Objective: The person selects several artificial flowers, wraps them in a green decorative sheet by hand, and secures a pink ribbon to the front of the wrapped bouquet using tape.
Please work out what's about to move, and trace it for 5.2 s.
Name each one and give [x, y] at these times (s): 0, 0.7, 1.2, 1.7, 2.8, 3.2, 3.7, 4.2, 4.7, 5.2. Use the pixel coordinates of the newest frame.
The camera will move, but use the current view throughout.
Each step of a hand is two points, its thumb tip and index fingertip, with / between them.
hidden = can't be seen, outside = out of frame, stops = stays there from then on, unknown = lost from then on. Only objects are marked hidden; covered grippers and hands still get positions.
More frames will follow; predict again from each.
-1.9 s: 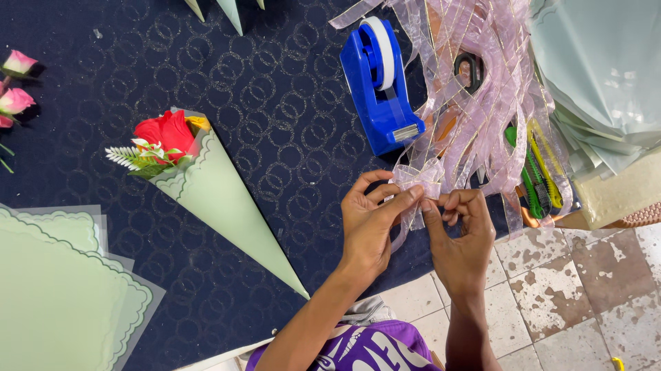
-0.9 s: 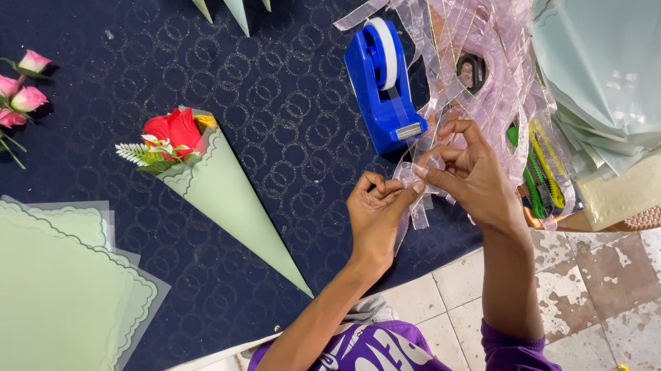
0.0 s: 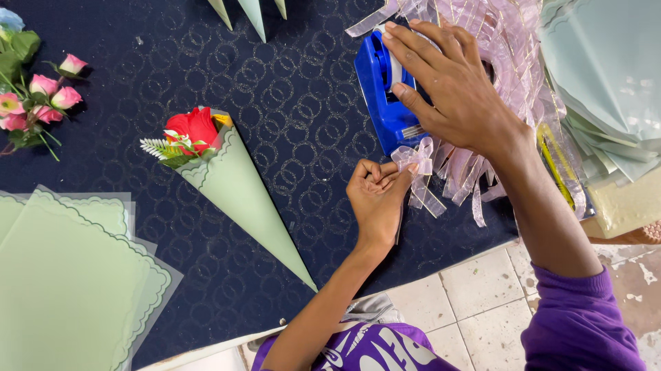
pink ribbon bow: [414, 161] [416, 156] [416, 154] [405, 164] [209, 202] [206, 198] [201, 196] [206, 194] [207, 196] [209, 199]
left hand: [413, 169]/[380, 182] [414, 160]/[379, 176] [415, 158]/[382, 177] [403, 176]/[362, 193] [204, 209]/[181, 242] [202, 205]/[182, 237] [201, 201]/[178, 230] [203, 202]/[181, 233] [206, 201]/[183, 235] [207, 209]/[191, 232]
right hand: [394, 87]/[381, 37] [366, 110]/[380, 28] [360, 114]/[380, 32] [370, 92]/[376, 21] [174, 167]/[148, 164] [183, 167]/[157, 166] [193, 182]/[151, 158] [205, 175]/[161, 160] [199, 194]/[155, 167] [201, 198]/[157, 173]

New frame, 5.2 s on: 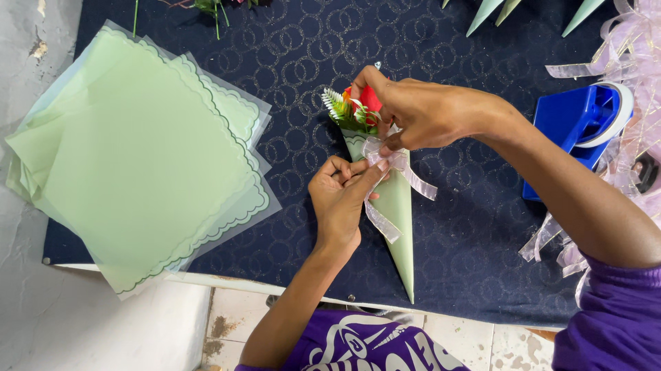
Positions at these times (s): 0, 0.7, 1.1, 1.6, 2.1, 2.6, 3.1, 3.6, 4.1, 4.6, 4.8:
red rose bouquet in green paper cone: [381, 177] [381, 177] [381, 177] [381, 177] [390, 180] [392, 183] [447, 165] [535, 240] [554, 248] [585, 254] [558, 199]
pink ribbon bow: [384, 158] [385, 164] [381, 161] [382, 157] [392, 158] [396, 167] [459, 221] [490, 305] [522, 333] [544, 334] [525, 264]
left hand: [382, 166]/[348, 178] [393, 181]/[358, 183] [394, 203]/[352, 185] [346, 180]/[346, 173] [378, 141]/[385, 138] [393, 147]/[385, 157] [477, 260]/[461, 241] outside outside unknown
right hand: [386, 153]/[358, 109] [386, 159]/[359, 110] [385, 157]/[358, 101] [420, 217]/[431, 193] [395, 257]/[419, 230] [384, 262]/[414, 229] [401, 249]/[438, 230] [403, 242]/[422, 220] [385, 281]/[393, 281] [412, 251]/[422, 254] [437, 233]/[450, 234]

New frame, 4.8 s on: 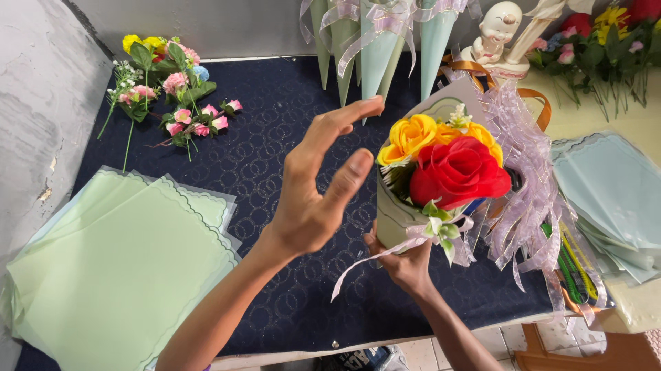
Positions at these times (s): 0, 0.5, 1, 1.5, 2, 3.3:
red rose bouquet in green paper cone: [432, 191] [431, 78] [452, 35] [463, 9] [466, 20] [441, 19]
pink ribbon bow: [426, 235] [443, 97] [470, 17] [479, 19] [477, 42] [458, 13]
left hand: [368, 158]/[380, 110] [443, 149]/[429, 84] [466, 70]/[427, 10] [485, 29]/outside [474, 14]/outside [434, 101]/[410, 71]
right hand: [365, 235]/[375, 234] [401, 145]/[417, 113] [421, 109]/[462, 55] [426, 90]/[449, 40] [435, 79]/[445, 60] [438, 59]/[474, 6]

